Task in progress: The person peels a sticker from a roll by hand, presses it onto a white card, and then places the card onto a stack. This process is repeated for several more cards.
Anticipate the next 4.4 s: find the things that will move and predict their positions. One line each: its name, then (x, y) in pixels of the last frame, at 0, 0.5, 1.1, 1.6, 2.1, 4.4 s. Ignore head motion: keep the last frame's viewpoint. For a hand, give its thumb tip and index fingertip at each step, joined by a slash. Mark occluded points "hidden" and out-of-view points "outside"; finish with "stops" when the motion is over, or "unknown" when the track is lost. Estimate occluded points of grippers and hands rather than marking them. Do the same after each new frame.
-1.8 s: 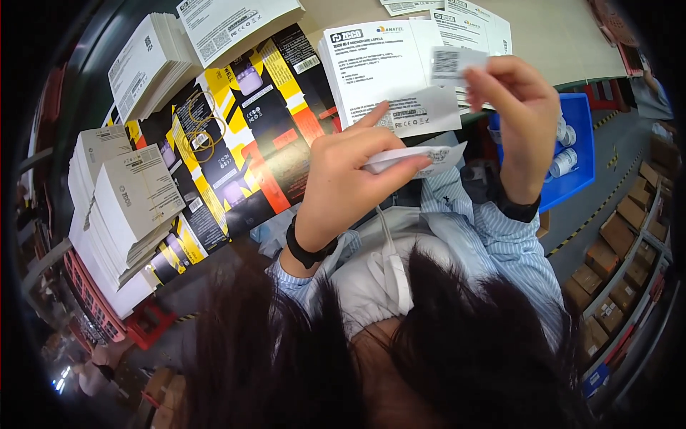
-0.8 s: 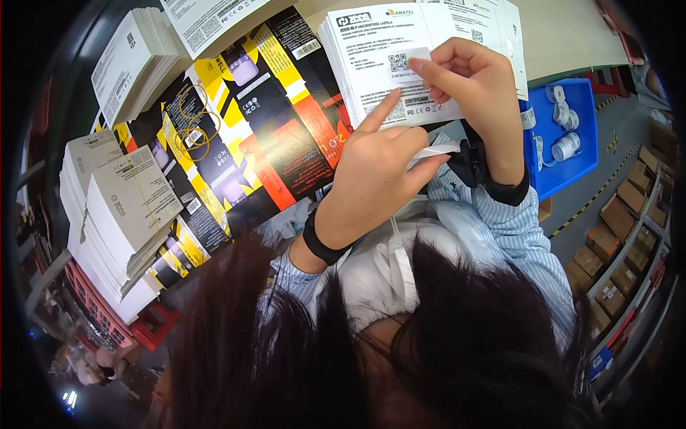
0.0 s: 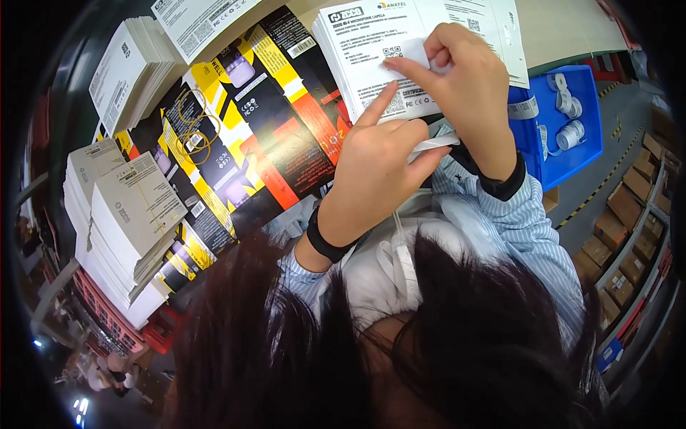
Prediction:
white sticker backing strip: (434, 143) (437, 145) (416, 196) (434, 147) (429, 144) (443, 164)
white printed card: (388, 59) (388, 59) (489, 38) (496, 23) stops
QR code sticker: (398, 57) (398, 57) (497, 30) (497, 31) (497, 31) hidden
left hand: (443, 150)/(419, 146) (443, 150)/(420, 148) (427, 212)/(400, 200) (443, 170)/(420, 146) (431, 130)/(415, 113) (454, 172)/(425, 169)
right hand: (409, 62)/(435, 52) (421, 38)/outside (509, 80)/(509, 56) (466, 151)/(470, 94) (446, 118)/(448, 85) (420, 50)/outside

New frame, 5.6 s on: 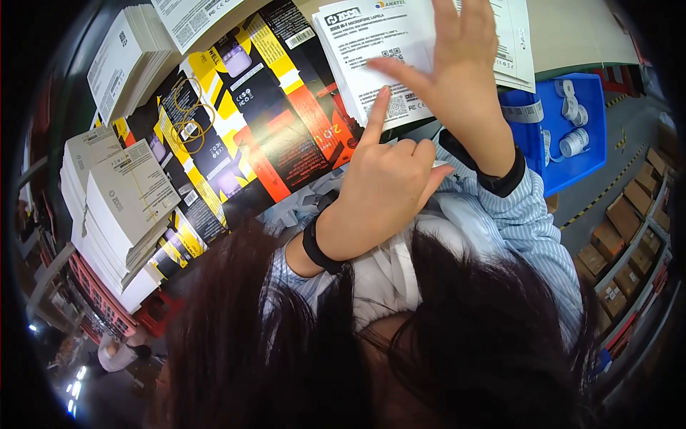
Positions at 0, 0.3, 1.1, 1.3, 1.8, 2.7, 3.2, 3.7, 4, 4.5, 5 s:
white sticker backing strip: (441, 164) (431, 170) (432, 164) (430, 162) (435, 162) (436, 163) (429, 162) (399, 210) (426, 190) (411, 133) (434, 144)
white printed card: (388, 60) (388, 60) (496, 24) (486, 16) (486, 16) (486, 16) (486, 16) hidden hidden hidden hidden
white printed card: hidden hidden (397, 56) (397, 56) (397, 56) (397, 56) (397, 56) (482, 58) (506, 22) stops
QR code sticker: (397, 58) (401, 58) (494, 19) (476, 16) (476, 16) hidden hidden hidden hidden hidden hidden
QR code sticker: hidden hidden (529, 22) (516, 24) (410, 60) (405, 57) (404, 57) (491, 51) (496, 20) stops
left hand: (446, 171)/(419, 164) (440, 173)/(410, 168) (449, 167)/(414, 167) (447, 168)/(411, 165) (450, 168)/(419, 163) (450, 169)/(423, 163) (444, 165)/(414, 163) (429, 225)/(402, 206) (439, 192)/(413, 179) (423, 120)/(405, 104) (432, 136)/(414, 131)
right hand: (400, 46)/outside (431, 45)/outside (528, 49)/(543, 24) (519, 51)/(534, 26) (422, 50)/(424, 44) (418, 56)/(452, 4) (440, 50)/outside (506, 92)/(497, 67) (500, 89)/(519, 40) (441, 153)/(447, 77) (472, 108)/(487, 64)

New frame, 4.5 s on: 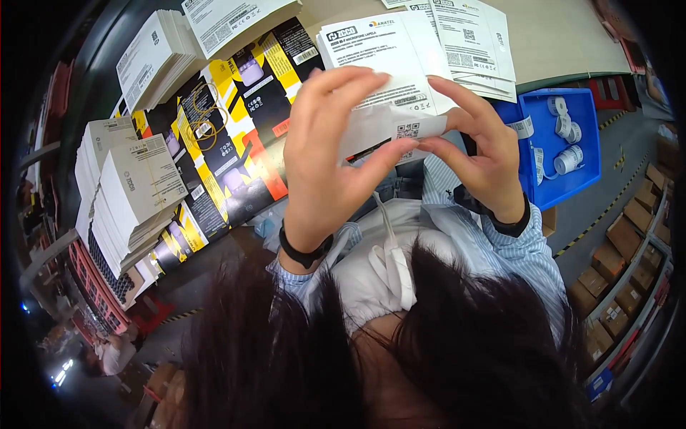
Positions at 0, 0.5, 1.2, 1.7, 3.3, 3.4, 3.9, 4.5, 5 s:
white sticker backing strip: (391, 131) (411, 139) (410, 128) (417, 128) (407, 147) (409, 147) (405, 151) (367, 195) (409, 159)
white printed card: (386, 59) (386, 59) (386, 59) (386, 59) (386, 59) (386, 59) (386, 59) (406, 95) (496, 26)
QR code sticker: hidden hidden hidden (436, 81) (394, 73) (393, 72) (390, 76) (447, 43) (498, 21)
QR code sticker: hidden hidden (426, 24) outside hidden hidden hidden hidden hidden
left hand: (400, 118)/(383, 103) (411, 135)/(395, 130) (403, 116)/(392, 110) (407, 128)/(375, 131) (412, 149)/(386, 151) (413, 149)/(387, 150) (412, 153)/(388, 150) (362, 183)/(343, 180) (417, 160)/(386, 159)
right hand: (422, 153)/(423, 84) (442, 107)/(449, 66) (416, 120)/(438, 41) (457, 79)/(500, 12) (413, 84)/(443, 0) (414, 84)/outside (389, 75)/(429, 3) (427, 132)/(412, 93) (488, 73)/(502, 46)

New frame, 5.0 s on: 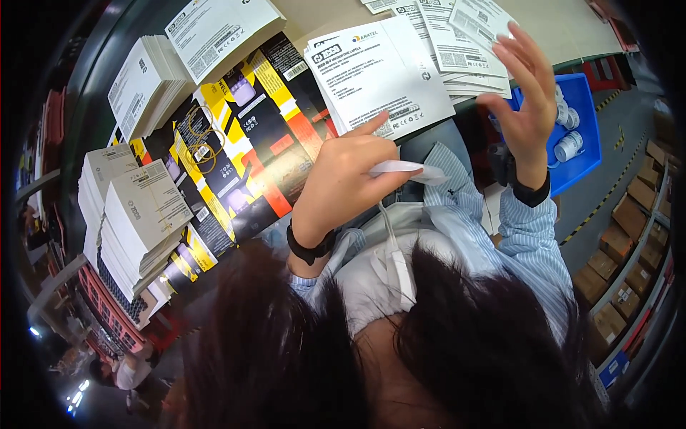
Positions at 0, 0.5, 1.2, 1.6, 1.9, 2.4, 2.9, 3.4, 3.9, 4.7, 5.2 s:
white sticker backing strip: (407, 169) (403, 166) (404, 165) (407, 165) (405, 166) (409, 172) (412, 165) (403, 174) (383, 181) (397, 178) (406, 172)
white printed card: (485, 26) (482, 33) (482, 33) (482, 33) (482, 33) (483, 18) (459, 34) (454, 46) (454, 46) hidden hidden
white printed card: (381, 80) (381, 80) (381, 80) (381, 80) (381, 80) (381, 80) (381, 80) (378, 80) (386, 92) (458, 40) (462, 54)
QR code sticker: (486, 18) (482, 18) hidden hidden hidden hidden (453, 40) (452, 52) (452, 52) hidden hidden
QR code sticker: hidden (388, 89) (382, 87) (381, 87) (377, 88) (376, 89) (376, 89) (376, 85) (381, 99) (457, 35) (464, 59)
left hand: (415, 170)/(385, 171) (418, 167)/(386, 167) (418, 167)/(386, 168) (411, 168)/(391, 167) (418, 171)/(389, 171) (411, 173)/(385, 174) (417, 166)/(389, 166) (394, 175)/(383, 175) (370, 177)/(352, 178) (380, 176)/(370, 180) (389, 166)/(376, 175)
right hand: (480, 75)/(492, 46) (399, 82)/(402, 78) (394, 77)/(398, 76) (386, 84)/(397, 73) (400, 81)/(422, 31) (455, 37)/outside (451, 93)/(439, 56) (412, 151)/(397, 94) (449, 95)/(456, 79) (522, 79)/(511, 106) (541, 99)/(512, 118)

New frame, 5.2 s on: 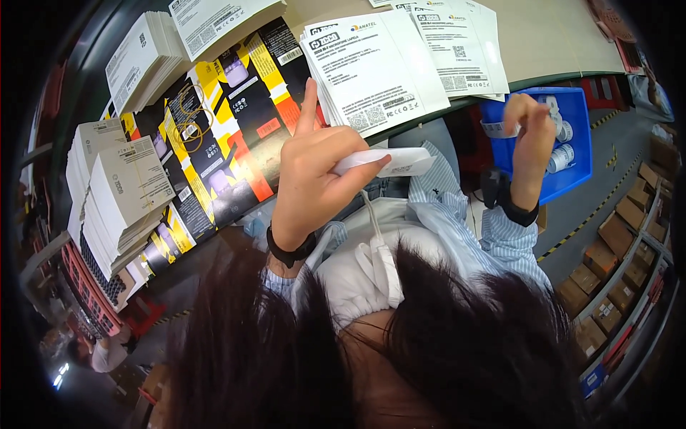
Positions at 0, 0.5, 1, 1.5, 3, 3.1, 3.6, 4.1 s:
white sticker backing strip: (391, 162) (393, 141) (398, 157) (394, 132) (396, 129) (404, 132) (405, 145) (403, 147)
QR code sticker: hidden hidden hidden hidden (393, 116) (409, 99) (382, 73) (374, 75)
QR code sticker: hidden hidden hidden hidden (417, 29) (475, 17) hidden hidden
left hand: (375, 154)/(361, 162) (390, 136)/(388, 116) (405, 130)/(396, 135) (410, 134)/(391, 131) (402, 131)/(379, 127) (399, 138)/(370, 131) (403, 153)/(387, 141) (404, 154)/(383, 142)
right hand: (538, 103)/(506, 121) (411, 158)/(414, 146) (432, 116)/(435, 104) (430, 116)/(429, 101) (421, 113)/(446, 32) (451, 97)/(488, 18) (421, 81)/outside (411, 80)/outside

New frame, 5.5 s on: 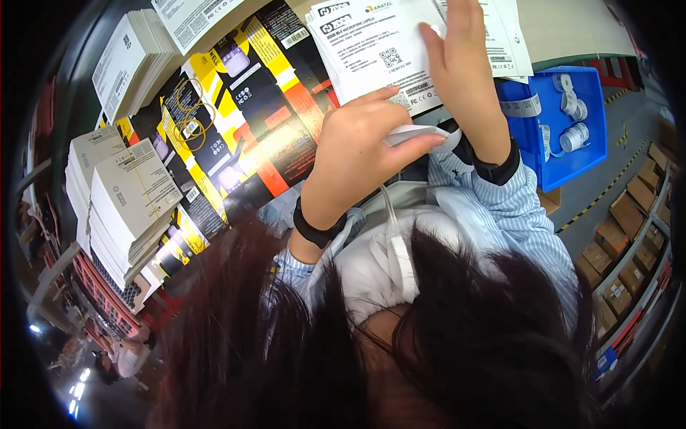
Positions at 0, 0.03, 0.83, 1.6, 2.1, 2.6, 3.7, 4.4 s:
white sticker backing strip: (423, 135) (424, 134) (429, 158) (433, 149) (437, 152) hidden (408, 194) (405, 189)
white printed card: (386, 58) (386, 58) (486, 22) (481, 15) (481, 15) (481, 15) (481, 15) hidden
white printed card: hidden hidden (388, 56) (388, 56) (388, 56) (388, 56) (391, 72) (479, 21)
QR code sticker: (394, 59) (394, 59) (495, 21) (478, 13) (478, 13) (478, 13) (478, 13) hidden
QR code sticker: hidden hidden (526, 24) (404, 53) (402, 55) (400, 53) hidden (479, 21)
left hand: (433, 144)/(402, 129) (434, 144)/(403, 129) (433, 174)/(413, 155) (444, 160)/(413, 143) (443, 159)/(415, 147) unknown
right hand: (400, 43)/outside (405, 44)/outside (504, 63)/(525, 38) (414, 47)/(418, 42) (411, 51)/(419, 49) (407, 57)/(418, 41) (423, 121)/(393, 75) (489, 87)/(498, 33)

